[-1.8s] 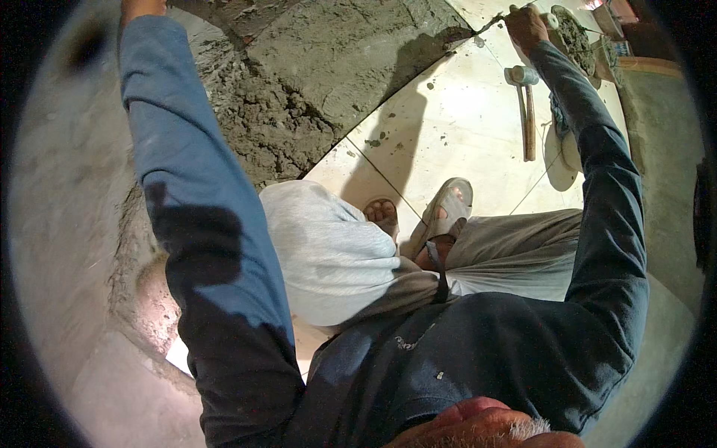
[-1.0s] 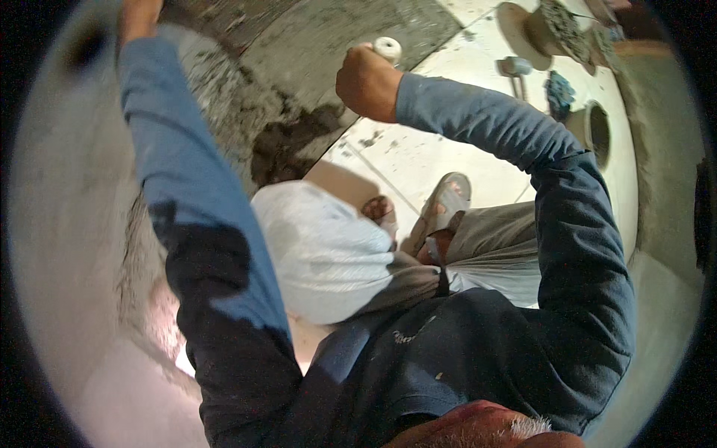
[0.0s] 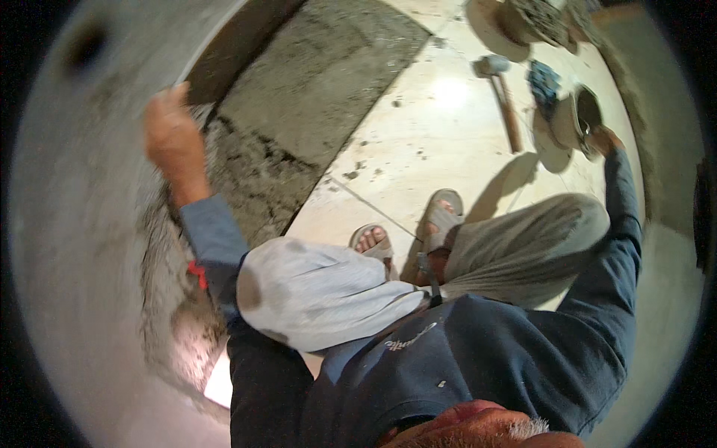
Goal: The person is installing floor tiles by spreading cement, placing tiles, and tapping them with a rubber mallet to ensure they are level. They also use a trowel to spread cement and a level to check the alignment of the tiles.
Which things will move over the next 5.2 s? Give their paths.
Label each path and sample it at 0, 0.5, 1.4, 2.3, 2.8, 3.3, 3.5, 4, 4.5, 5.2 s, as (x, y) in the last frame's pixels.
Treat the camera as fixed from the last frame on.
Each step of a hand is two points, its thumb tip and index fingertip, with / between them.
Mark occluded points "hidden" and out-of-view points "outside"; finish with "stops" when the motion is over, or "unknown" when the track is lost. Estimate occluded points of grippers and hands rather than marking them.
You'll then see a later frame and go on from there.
steel trowel with wooden handle: (590, 134) (572, 120) stops
large cream floor tile: (235, 47) (283, 62) (300, 83) (285, 105) (300, 81) (312, 70) (310, 71) (308, 76) stops
rubber mallet with wooden handle: (502, 94) (502, 94) (502, 94) (502, 94) (502, 94) (477, 52) (470, 41) outside outside outside
left hand: (179, 90)/(176, 93) (278, 158)/(260, 154) (315, 173)/(304, 169) (278, 127)/(269, 122) (269, 89)/(239, 68) (299, 71)/(265, 41) (299, 75)/(264, 43) (291, 78)/(257, 44) stops
right hand: (592, 135)/(591, 125) (349, 39)/(336, 63) (350, 97)/(362, 112) (317, 72)/(316, 50) (319, 27)/(329, 10) (486, 104)/(495, 99) (467, 97)/(471, 101) (308, 23)/(320, 25) (317, 23)/(331, 26) (312, 15)/(325, 22)

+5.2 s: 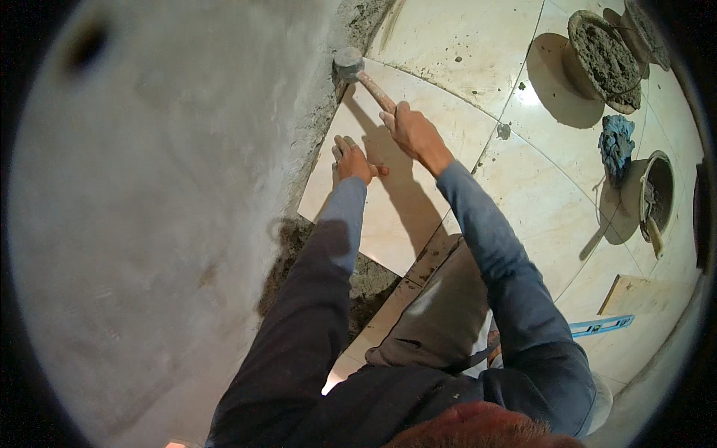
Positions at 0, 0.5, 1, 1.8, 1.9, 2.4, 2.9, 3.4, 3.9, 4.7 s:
rubber mallet with wooden handle: (372, 88) (379, 99) (368, 95) (393, 111) (378, 97) (449, 119) (490, 135) (484, 190) (445, 229) (366, 228)
left hand: (385, 172)/(344, 137) (388, 174)/(348, 139) (388, 172)/(353, 142) (387, 171)/(348, 136) (385, 169)/(350, 138) (390, 169)/(352, 135) (383, 159)/(347, 131) (370, 165)/(344, 149) (372, 217)/(355, 205) (375, 221)/(345, 210)
right hand: (389, 120)/(405, 120) (392, 130)/(407, 126) (388, 131)/(405, 129) (399, 136)/(416, 135) (397, 133)/(414, 130) (455, 151)/(469, 152) (496, 168)/(508, 166) (481, 189)/(490, 178) (450, 251)/(462, 243) (390, 257)/(402, 242)

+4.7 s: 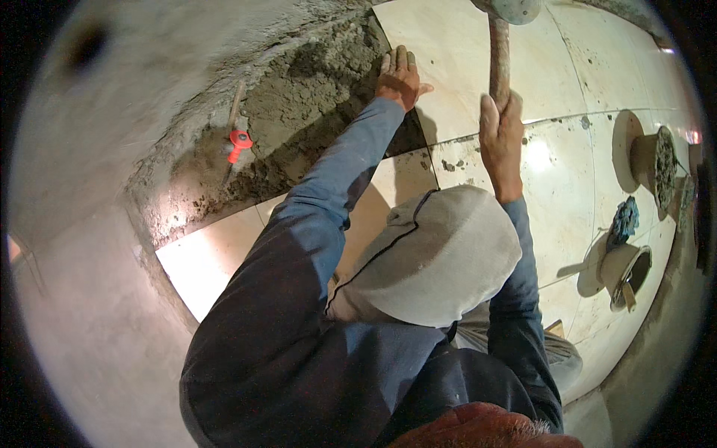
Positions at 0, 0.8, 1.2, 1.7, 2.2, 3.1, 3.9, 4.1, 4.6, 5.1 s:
rubber mallet with wooden handle: (500, 47) (447, 10) (438, 13) (466, 17) (548, 27) (560, 4) (549, 13) (554, 21) (559, 12) (577, 72)
left hand: (430, 82)/(410, 51) (423, 84)/(413, 67) (419, 80)/(419, 60) (441, 85)/(422, 66) (493, 57)/(486, 10) (485, 51)/(480, 7) (482, 51)/(480, 11) (481, 48)/(479, 10) (480, 48)/(475, 12) (485, 45)/(482, 10)
right hand: (482, 96)/(493, 99) (442, 48)/(457, 54) (441, 48)/(458, 54) (475, 63)/(486, 74) (544, 53)/(551, 62) (554, 29)/(559, 38) (546, 38)/(552, 46) (546, 41)/(552, 50) (552, 42)/(558, 54) (566, 96)/(568, 110)

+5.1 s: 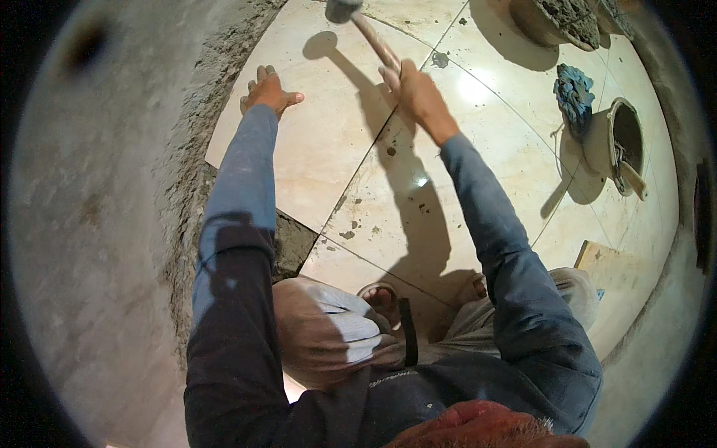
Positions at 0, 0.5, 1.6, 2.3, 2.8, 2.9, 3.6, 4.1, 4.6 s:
rubber mallet with wooden handle: (370, 34) (423, 51) (415, 120) (371, 144) (319, 164) (309, 148) (241, 125) (220, 154) (306, 140)
left hand: (297, 96)/(269, 69) (316, 115)/(296, 98) (389, 196)/(356, 177) (391, 208)/(354, 189) (371, 209)/(351, 188) (354, 194)/(342, 179) (303, 173)/(268, 156) (295, 177)/(267, 160) (289, 172)/(260, 161)
right hand: (380, 70)/(402, 76) (428, 98)/(446, 105) (417, 174)/(436, 172) (393, 201)/(412, 203) (363, 195)/(386, 191) (352, 191)/(377, 185) (273, 157)/(293, 146) (256, 166)/(269, 149) (297, 165)/(312, 143)

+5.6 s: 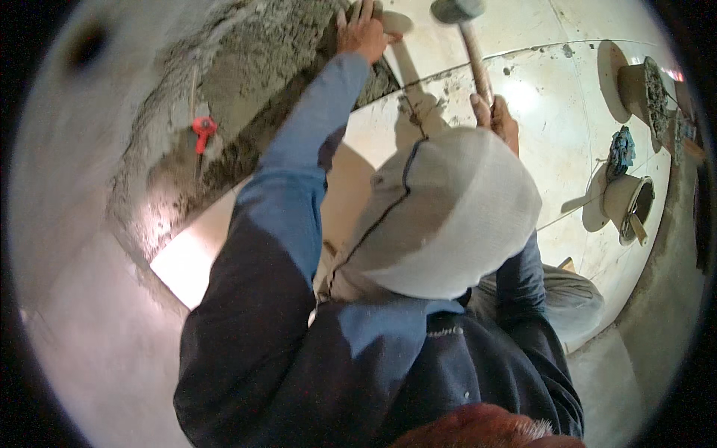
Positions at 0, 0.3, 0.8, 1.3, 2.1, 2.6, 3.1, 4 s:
rubber mallet with wooden handle: (470, 45) (433, 53) (411, 17) outside outside outside outside (533, 28)
left hand: (391, 33)/(372, 1) (366, 12)/outside (355, 14)/outside (452, 4)/outside outside outside outside outside
right hand: (474, 102)/(482, 116) (439, 110)/(456, 115) (435, 66)/(450, 76) (512, 28)/(521, 39) outside outside outside (528, 61)/(530, 77)

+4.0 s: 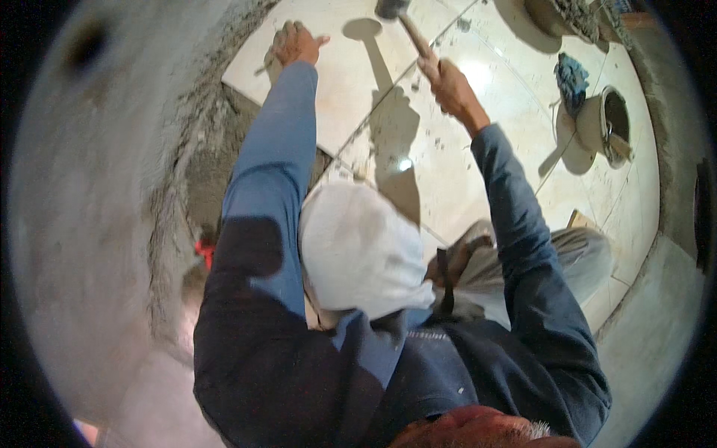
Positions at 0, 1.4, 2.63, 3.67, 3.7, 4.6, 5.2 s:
rubber mallet with wooden handle: (411, 31) (297, 6) outside (439, 27) (459, 55) (518, 133) (518, 133)
crumpled blue rag: (571, 81) (571, 81) (571, 81) (571, 81) (571, 81) (576, 79) outside
left hand: (327, 41)/(300, 25) (299, 103)/(274, 70) (301, 102)/(274, 65) (290, 111)/(262, 75) (292, 112)/(263, 76) (368, 22)/(350, 3) (369, 25)/(347, 7)
right hand: (422, 68)/(436, 78) (301, 40)/(324, 35) outside (446, 59)/(441, 77) (461, 74)/(451, 93) (559, 71)/(568, 71) outside

